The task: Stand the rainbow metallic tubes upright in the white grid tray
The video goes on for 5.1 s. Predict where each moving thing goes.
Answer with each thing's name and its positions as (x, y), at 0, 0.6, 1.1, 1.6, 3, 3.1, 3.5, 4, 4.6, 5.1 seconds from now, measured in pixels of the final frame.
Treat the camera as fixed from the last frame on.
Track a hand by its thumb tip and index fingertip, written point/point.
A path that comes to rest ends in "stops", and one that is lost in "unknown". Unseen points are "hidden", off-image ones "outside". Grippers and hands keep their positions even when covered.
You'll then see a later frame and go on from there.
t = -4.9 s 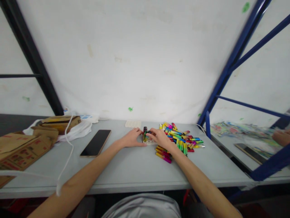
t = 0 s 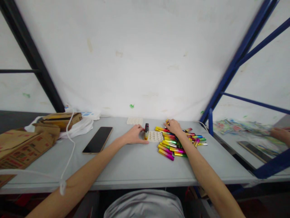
magenta-gold metallic tube: hidden (171, 124) (171, 124) (171, 120) (156, 128) (156, 128) (155, 127) (150, 128) stops
right hand: (165, 123)/(167, 123) (172, 125)/(172, 124) (171, 125)/(171, 123) (168, 119)/(167, 118) (154, 122)/(156, 132) (154, 123)/(156, 132) (154, 120)/(151, 127) (151, 125)/(152, 125) (161, 119)/(162, 125) (173, 114)/(172, 125)

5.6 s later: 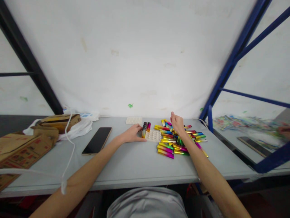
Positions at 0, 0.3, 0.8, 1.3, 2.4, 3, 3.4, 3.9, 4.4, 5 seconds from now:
silver-gold metallic tube: (163, 123) (163, 123) (163, 123) (164, 121) (158, 121) (158, 122) (157, 126) (153, 125) (151, 130) (149, 130)
right hand: (172, 112)/(171, 122) (173, 112)/(173, 121) (165, 119)/(166, 123) (162, 124)/(163, 125) (158, 121)/(157, 120) (158, 115)/(156, 123) (156, 120)/(159, 129) (154, 120)/(151, 127) (149, 125)/(151, 126) (147, 128)/(149, 129)

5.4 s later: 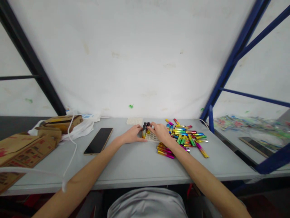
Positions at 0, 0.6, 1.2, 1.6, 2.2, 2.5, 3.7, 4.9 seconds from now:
silver-gold metallic tube: hidden hidden (179, 126) (169, 116) (160, 125) (159, 124) (157, 126) (149, 130)
right hand: (148, 128)/(150, 128) (180, 117)/(180, 119) (180, 127)/(180, 127) (170, 117)/(170, 117) (158, 119)/(156, 120) (158, 117)/(157, 125) (156, 121)/(155, 131) (146, 130)/(149, 130)

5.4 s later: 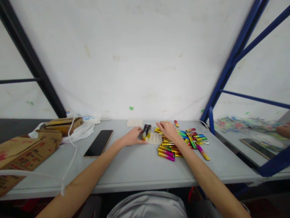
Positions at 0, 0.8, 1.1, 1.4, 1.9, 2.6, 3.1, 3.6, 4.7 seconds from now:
magenta-gold metallic tube: (170, 124) (171, 124) (168, 119) (163, 121) (156, 129) (154, 130) (149, 134) stops
right hand: (157, 124)/(159, 128) (171, 126)/(171, 124) (169, 121)/(169, 117) (165, 116)/(163, 118) (151, 126)/(157, 133) (151, 127)/(154, 131) (148, 133)/(151, 136) (148, 134)/(153, 137) (185, 134)/(181, 132)

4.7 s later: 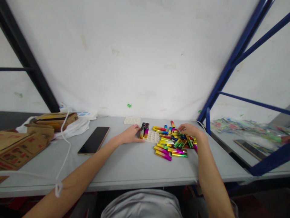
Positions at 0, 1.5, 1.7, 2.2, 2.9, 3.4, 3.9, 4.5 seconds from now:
blue-gold metallic tube: (180, 130) (156, 128) (155, 129) (157, 127) (148, 134) (146, 135) stops
right hand: (182, 133)/(178, 131) (154, 121)/(155, 132) (153, 124)/(156, 133) (155, 120)/(156, 131) (147, 131)/(149, 132) (146, 134)/(149, 135) (148, 128)/(154, 133) (162, 127)/(163, 128)

